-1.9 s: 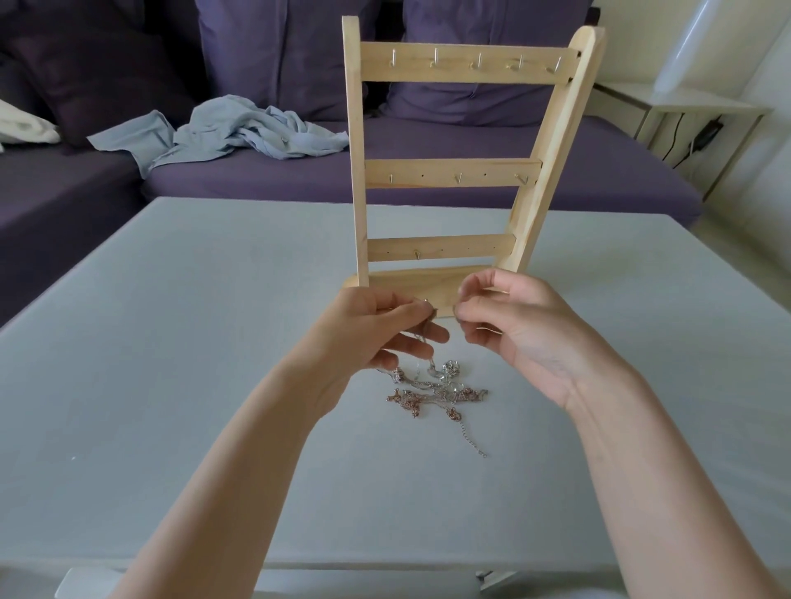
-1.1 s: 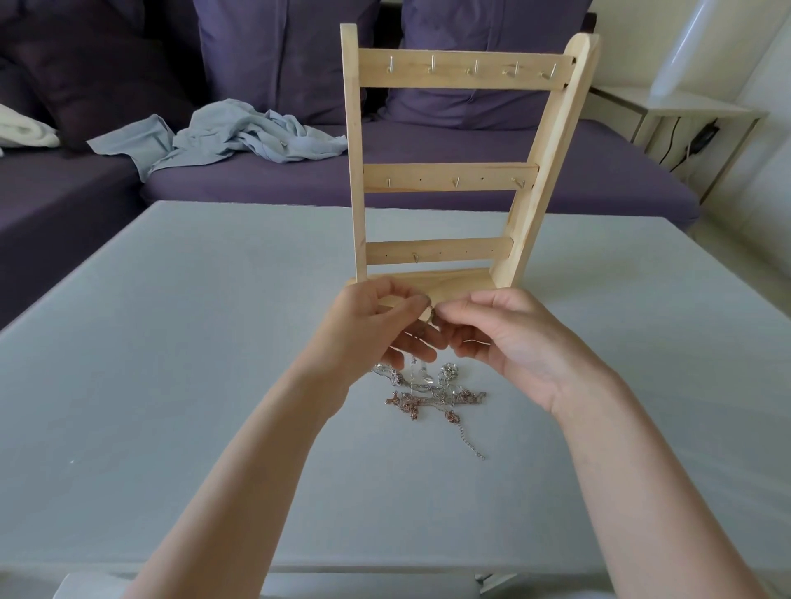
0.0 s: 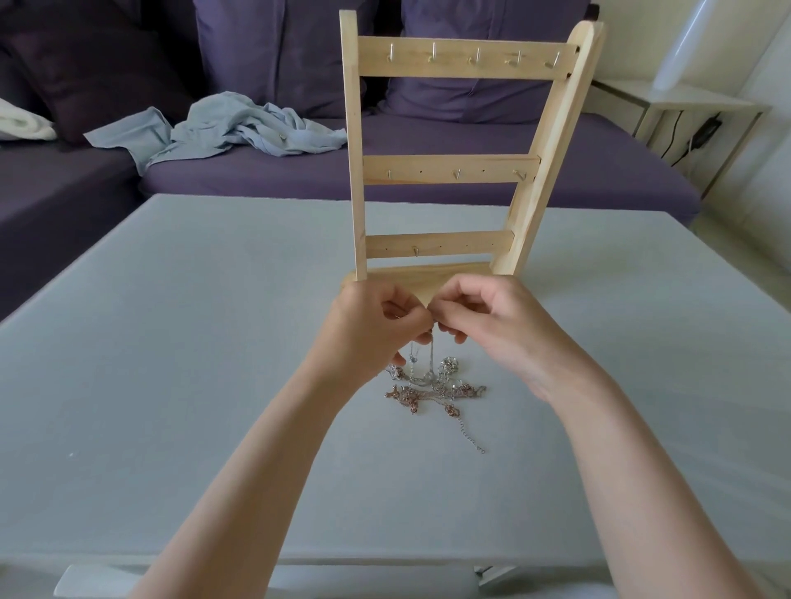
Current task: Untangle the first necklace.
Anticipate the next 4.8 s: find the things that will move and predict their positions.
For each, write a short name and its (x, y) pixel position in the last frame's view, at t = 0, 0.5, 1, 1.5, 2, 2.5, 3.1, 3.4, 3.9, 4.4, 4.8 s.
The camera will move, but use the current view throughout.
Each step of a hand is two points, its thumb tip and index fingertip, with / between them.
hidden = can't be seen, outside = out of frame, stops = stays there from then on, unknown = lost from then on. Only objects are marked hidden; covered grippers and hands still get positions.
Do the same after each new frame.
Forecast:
thin silver pendant necklace: (431, 333) (439, 322) (436, 348) (437, 363) (432, 351) (424, 371) (434, 365) (436, 367) (431, 373) (439, 378) (445, 381)
left hand: (419, 316)/(428, 327) (424, 293)/(431, 297) (432, 334)/(433, 338) (436, 357)/(440, 365) (439, 335)/(430, 320) (428, 349)/(421, 332) (433, 345)/(417, 319) (439, 362)/(413, 323) (426, 358)/(416, 333) (427, 365)/(429, 328) (435, 370)/(436, 328)
right hand: (428, 307)/(429, 321) (439, 297)/(440, 311) (427, 325)/(433, 336) (432, 350)/(431, 360) (431, 331)/(434, 352) (425, 345)/(429, 365) (436, 352)/(436, 357) (440, 359)/(434, 359) (427, 358)/(430, 362) (434, 366)/(435, 372) (438, 371)/(432, 371)

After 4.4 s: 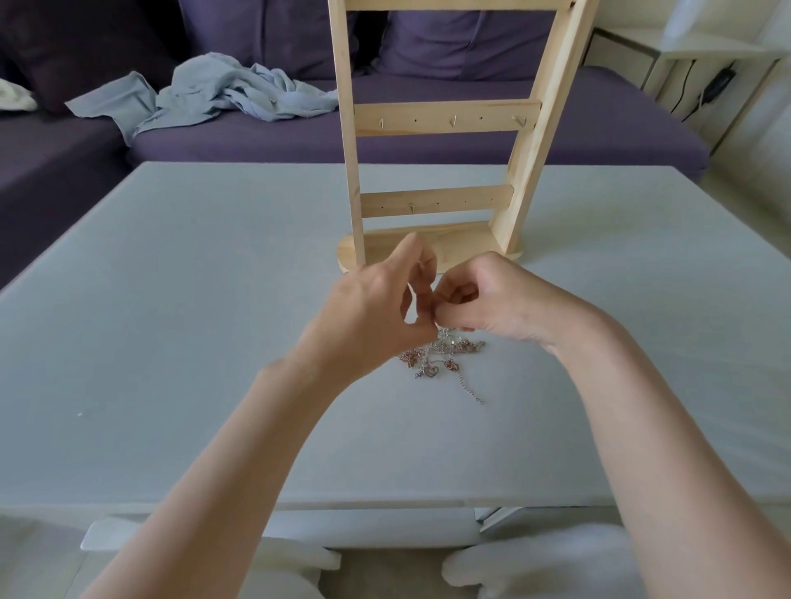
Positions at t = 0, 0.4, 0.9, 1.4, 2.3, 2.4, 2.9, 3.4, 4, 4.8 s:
thin silver pendant necklace: (436, 330) (442, 333) (436, 325) (430, 321) (424, 308) (425, 308) (418, 332) (411, 335) (429, 306) (422, 308)
left hand: (424, 318)/(425, 279) (433, 323)/(432, 278) (425, 313)/(413, 275) (429, 299)/(415, 266) (423, 280)/(405, 254) (422, 281)/(408, 254) (428, 309)/(426, 318) (416, 306)/(408, 325) (432, 289)/(442, 300) (418, 271)/(423, 272)
right hand: (431, 319)/(432, 325) (436, 324)/(430, 325) (426, 313)/(420, 316) (433, 305)/(432, 305) (424, 290)/(424, 293) (428, 293)/(430, 294) (415, 321)/(427, 317) (405, 319)/(417, 317) (438, 285)/(424, 284) (416, 289)/(413, 287)

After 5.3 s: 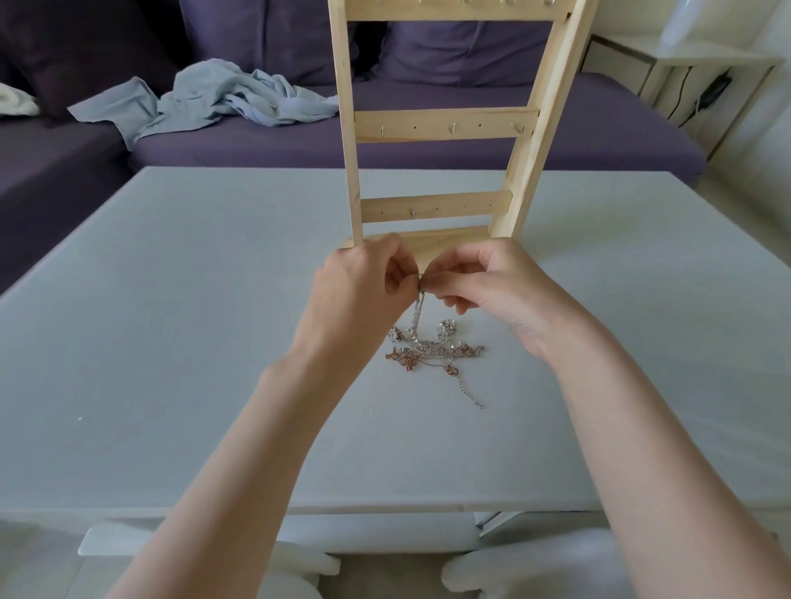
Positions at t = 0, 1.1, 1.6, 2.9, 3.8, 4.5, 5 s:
thin silver pendant necklace: (419, 301) (448, 275) (446, 285) (437, 295) (434, 295) (446, 287) (430, 280)
left hand: (406, 277)/(414, 276) (426, 256)/(443, 272) (447, 274)/(444, 277) (439, 278)/(438, 281) (423, 274)/(420, 264) (435, 281)/(445, 284) (419, 254)/(426, 261)
right hand: (419, 285)/(421, 289) (464, 248)/(478, 243) (446, 244)/(462, 239) (440, 271)/(442, 244) (432, 281)/(435, 257) (452, 258)/(455, 238) (429, 270)/(424, 269)

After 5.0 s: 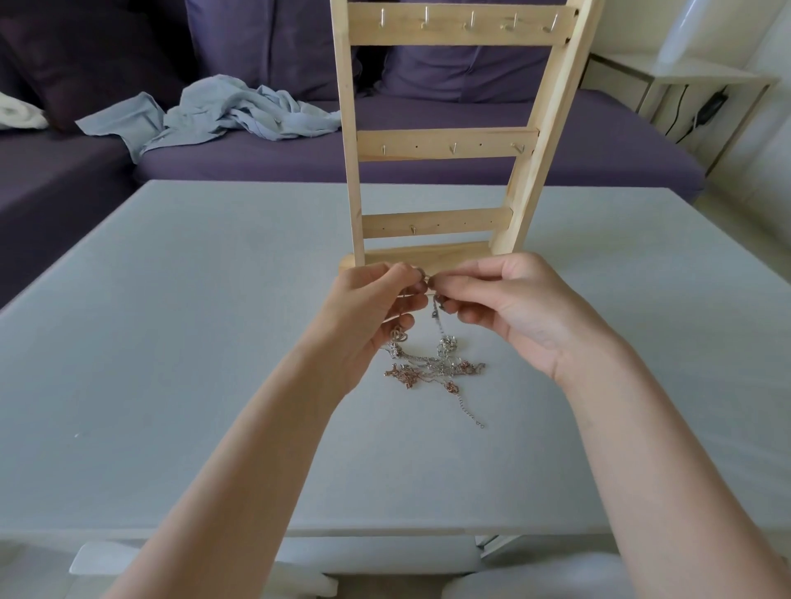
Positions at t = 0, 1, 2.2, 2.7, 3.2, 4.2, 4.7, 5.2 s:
thin silver pendant necklace: (431, 299) (433, 322) (450, 301) (449, 305) (435, 290) (429, 294) (434, 294) (440, 308)
left hand: (420, 272)/(427, 280) (433, 302)/(426, 301) (432, 286)/(440, 297) (443, 302)/(443, 315) (432, 277)/(435, 276) (425, 280)/(420, 276) (428, 283)/(435, 289) (432, 293)/(438, 300)
right hand: (430, 289)/(425, 287) (429, 319)/(430, 306) (456, 290)/(459, 272) (452, 280)/(454, 264) (454, 275)/(452, 265) (438, 271)/(435, 261) (430, 281)/(425, 279) (436, 291)/(435, 307)

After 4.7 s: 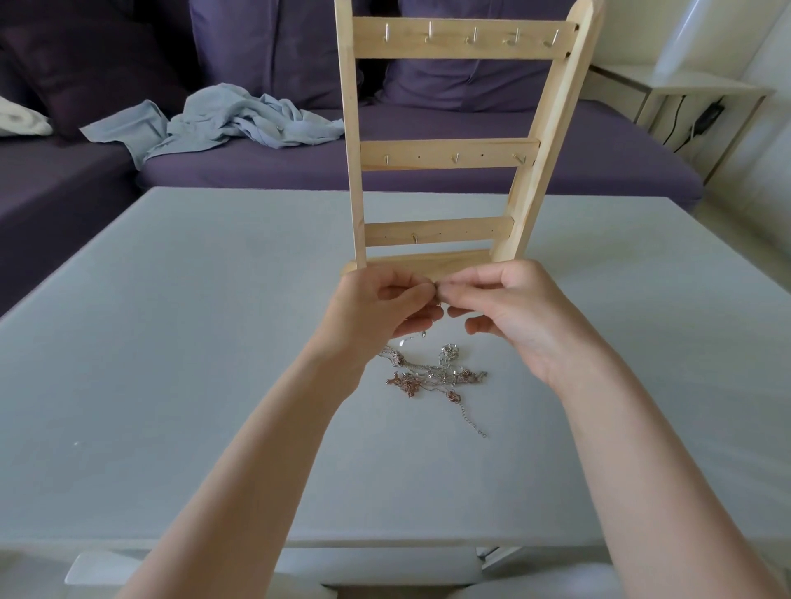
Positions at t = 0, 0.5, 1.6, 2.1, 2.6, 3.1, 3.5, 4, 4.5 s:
thin silver pendant necklace: (436, 303) (443, 317) (434, 314) (442, 304) (431, 302) (427, 302) (444, 305) (439, 297) (421, 313)
left hand: (430, 292)/(438, 298) (435, 302)/(441, 309) (427, 286)/(435, 297) (433, 296)/(439, 302) (415, 280)/(426, 294) (405, 278)/(413, 302) (425, 284)/(427, 311) (409, 309)/(420, 312) (413, 301)/(418, 290)
right hand: (432, 290)/(428, 288) (439, 300)/(438, 315) (431, 317)/(432, 319) (447, 285)/(460, 284) (437, 288)/(439, 282) (443, 289)/(440, 292) (463, 266)/(455, 263) (460, 275)/(452, 277) (442, 300)/(433, 300)

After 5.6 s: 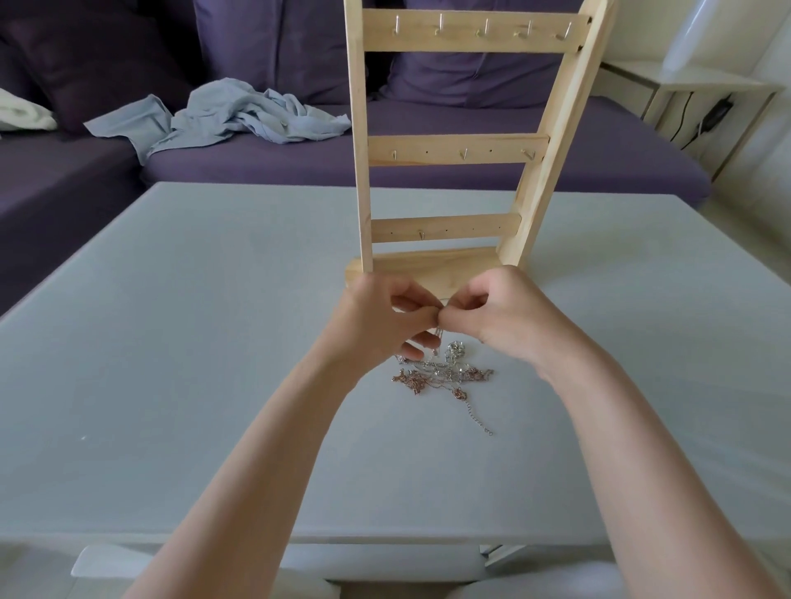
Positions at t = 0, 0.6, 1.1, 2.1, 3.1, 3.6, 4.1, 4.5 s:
thin silver pendant necklace: (439, 329) (449, 286) (431, 282) (433, 283) (434, 304) (442, 310) (438, 312) (436, 315)
left hand: (433, 312)/(438, 314) (412, 257)/(418, 262) (405, 253)/(404, 240) (431, 278)/(448, 276) (432, 284)/(439, 281) (442, 289)/(442, 289) (439, 292)/(441, 276) (435, 297)/(435, 287)
right hand: (429, 318)/(444, 326) (459, 272)/(468, 275) (428, 285)/(427, 293) (431, 273)/(432, 272) (439, 278)/(436, 285) (439, 283)/(443, 298) (437, 284)/(434, 285) (435, 302)/(442, 281)

